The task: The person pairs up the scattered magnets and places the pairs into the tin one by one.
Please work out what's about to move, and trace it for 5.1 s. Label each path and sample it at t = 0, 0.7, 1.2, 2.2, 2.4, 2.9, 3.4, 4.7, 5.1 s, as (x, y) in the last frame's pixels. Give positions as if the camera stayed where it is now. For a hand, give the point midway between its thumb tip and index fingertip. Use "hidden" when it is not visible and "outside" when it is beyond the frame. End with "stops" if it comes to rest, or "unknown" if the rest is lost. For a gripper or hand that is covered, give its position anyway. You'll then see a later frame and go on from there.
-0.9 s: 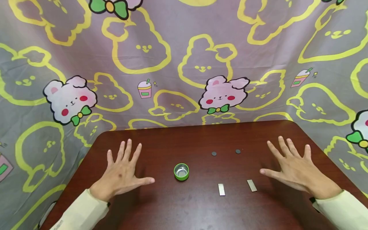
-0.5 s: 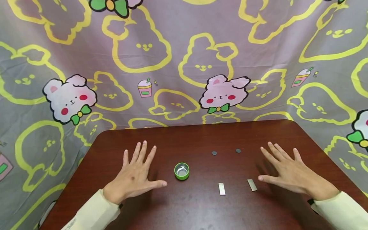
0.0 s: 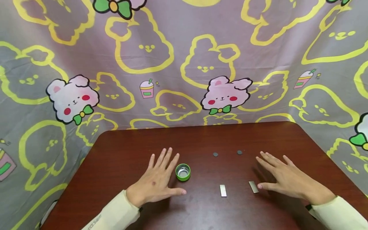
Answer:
silver rectangular magnet: (223, 190) (223, 190) (223, 190) (225, 190) (227, 188) (229, 186) stops
silver rectangular magnet: (254, 187) (254, 187) (254, 187) (249, 186) (248, 185) (241, 184) (236, 185) stops
left hand: (181, 172) (203, 181) (217, 193) (223, 196) (225, 194) (229, 190) (229, 188) (198, 170) (186, 168)
right hand: (257, 171) (256, 183) (254, 186) (250, 189) (249, 190) (241, 189) (238, 190) (234, 188) (234, 188)

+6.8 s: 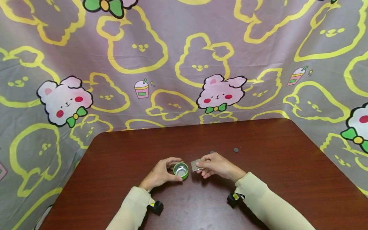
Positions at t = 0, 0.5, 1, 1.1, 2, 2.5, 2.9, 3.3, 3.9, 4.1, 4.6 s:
silver rectangular magnet: (194, 166) (188, 167) (183, 168) (183, 169) stops
silver rectangular magnet: (198, 164) (192, 165) (187, 166) (187, 167) (184, 169) stops
left hand: (182, 170) (182, 171) (182, 171) (182, 171) (182, 171) (183, 170) (183, 171) (182, 170) (187, 165) (190, 163) (201, 156)
right hand: (197, 167) (191, 167) (186, 168) (186, 169) (186, 170) (187, 171) (188, 171) (187, 171) (192, 169) (195, 167) (212, 162)

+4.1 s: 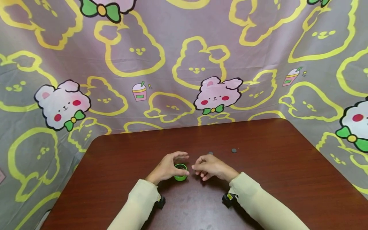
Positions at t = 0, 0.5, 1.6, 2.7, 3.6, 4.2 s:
dark round magnet: (210, 153) (210, 153) (210, 153) (212, 154) (216, 156) (220, 156)
dark round magnet: (234, 151) (234, 151) hidden (234, 151) (225, 155) (223, 156)
left hand: (188, 164) (199, 157) (213, 150) (212, 153) (218, 155) (220, 156)
right hand: (194, 169) (210, 163) (230, 152) (234, 150) (226, 155) (223, 156)

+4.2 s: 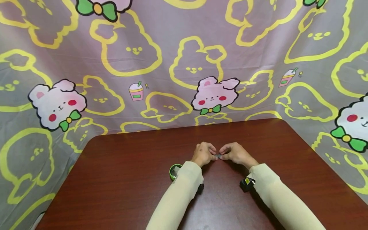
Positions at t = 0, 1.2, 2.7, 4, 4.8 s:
left hand: (217, 156) (204, 156) (177, 168) (177, 172) (177, 172)

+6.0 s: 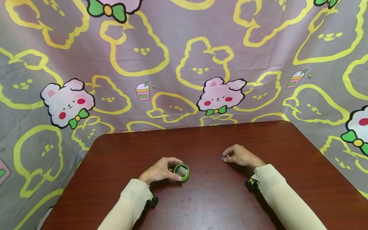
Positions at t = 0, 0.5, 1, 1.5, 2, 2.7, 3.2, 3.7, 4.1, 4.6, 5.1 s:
dark round magnet: (223, 158) (222, 158) (223, 159) (223, 159) (223, 159) (222, 161) (222, 161) (221, 161) (221, 161) (217, 162) (210, 162)
dark round magnet: (226, 157) (226, 158) (227, 159) (227, 159) (227, 158) (225, 159) (225, 158) (223, 159) (223, 159) (221, 160) (214, 161)
right hand: (224, 159) (225, 161) (227, 162) (227, 162) (227, 161) (225, 161) (225, 159) (223, 161) (224, 161) (221, 161) (213, 162)

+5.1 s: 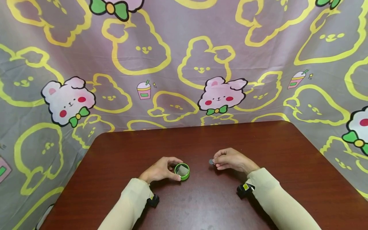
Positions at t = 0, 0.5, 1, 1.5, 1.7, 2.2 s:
dark round magnet: (211, 162) (203, 162) (194, 165) (188, 167) (186, 167) (183, 167)
dark round magnet: (214, 160) (207, 162) (198, 164) (191, 165) (189, 166) (187, 166)
right hand: (213, 162) (205, 163) (196, 165) (190, 166) (188, 167) (185, 167)

